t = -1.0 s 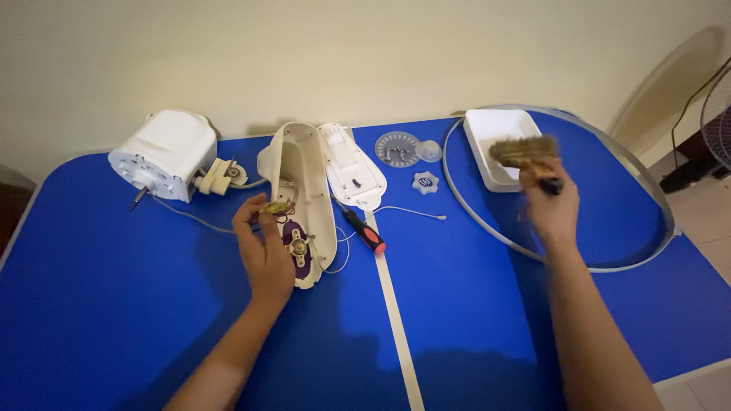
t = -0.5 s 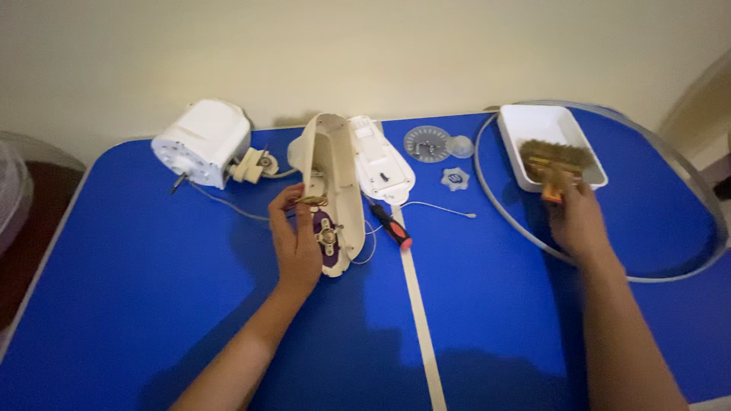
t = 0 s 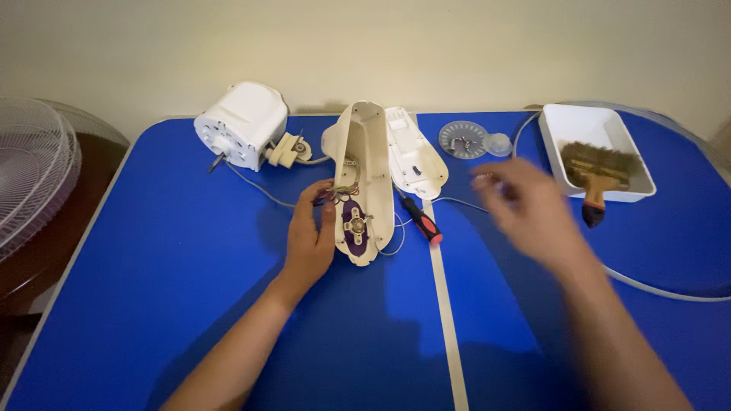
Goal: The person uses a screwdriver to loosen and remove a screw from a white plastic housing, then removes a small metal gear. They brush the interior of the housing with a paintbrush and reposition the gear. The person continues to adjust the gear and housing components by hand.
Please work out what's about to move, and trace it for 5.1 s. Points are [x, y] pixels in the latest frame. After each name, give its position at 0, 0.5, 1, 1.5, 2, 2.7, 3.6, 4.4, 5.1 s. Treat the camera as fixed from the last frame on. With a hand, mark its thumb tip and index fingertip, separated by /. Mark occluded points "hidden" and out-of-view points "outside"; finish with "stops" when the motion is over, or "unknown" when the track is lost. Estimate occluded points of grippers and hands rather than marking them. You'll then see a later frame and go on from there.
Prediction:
cream plastic fan housing: [364, 183] [356, 180] [357, 183] [354, 185] [347, 191] [343, 195] [352, 185] [351, 185] [358, 187]
small yellowish gear switch with wires: [339, 191] [332, 198] [333, 196] [316, 202] [311, 213] [294, 152] [352, 231] [344, 228] [335, 229]
grey cord: [260, 190] [260, 190] [260, 190] [260, 190] [260, 190] [260, 190] [260, 190] [260, 190] [237, 194]
left hand: [329, 202]/[329, 182] [324, 208]/[324, 194] [342, 221]/[319, 187] [334, 219]/[302, 183] [326, 213]/[319, 201] [298, 161]/[298, 162] [351, 239]/[348, 223] [337, 249]/[317, 217] [292, 217]/[288, 216]
right hand: [481, 183]/[479, 172] [351, 206]/[346, 184] [357, 196]/[357, 182] [377, 198]/[386, 200] [380, 198]/[381, 186] [377, 202]/[374, 183] [382, 194]/[383, 181] [355, 235]/[342, 214] [380, 204]/[384, 181]

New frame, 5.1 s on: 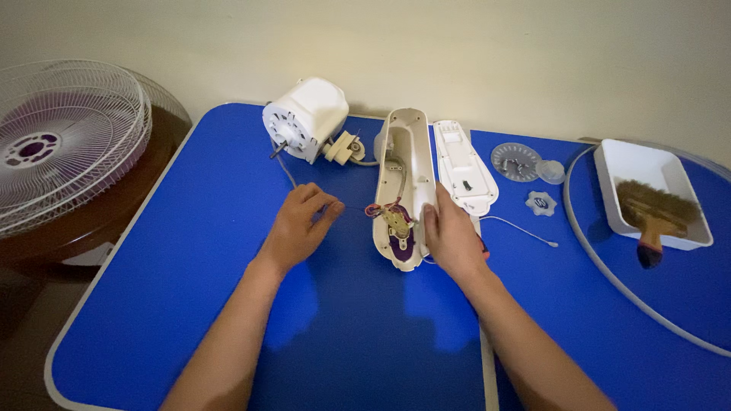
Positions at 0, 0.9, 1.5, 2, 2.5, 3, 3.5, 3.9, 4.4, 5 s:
cream plastic fan housing: [405, 188] [397, 191] [395, 176] [394, 177] [394, 181] [398, 183] [403, 184] [404, 185] [400, 192] [403, 194]
small yellowish gear switch with wires: [396, 223] [396, 223] [380, 210] [377, 211] [378, 220] [348, 191] [385, 216] [373, 207] [391, 229] [391, 229]
grey cord: [291, 179] [277, 183] [285, 176] [293, 174] [287, 168] [303, 126] [291, 179] [331, 200] [325, 210] [325, 210]
left hand: [342, 209]/[337, 207] [322, 193]/[309, 208] [273, 140]/[272, 141] [276, 137]/[282, 143] [276, 132]/[280, 132] [313, 107]/[320, 109] [311, 157]/[323, 152] [339, 223]/[338, 227] [335, 220]/[325, 205] [410, 290]/[393, 273]
right hand: [426, 208]/[432, 186] [428, 207]/[430, 176] [425, 191]/[426, 161] [423, 193]/[423, 162] [423, 195]/[423, 166] [428, 194]/[428, 167] [433, 196]/[435, 168] [432, 197]/[433, 170] [427, 204]/[430, 177] [430, 207]/[432, 178]

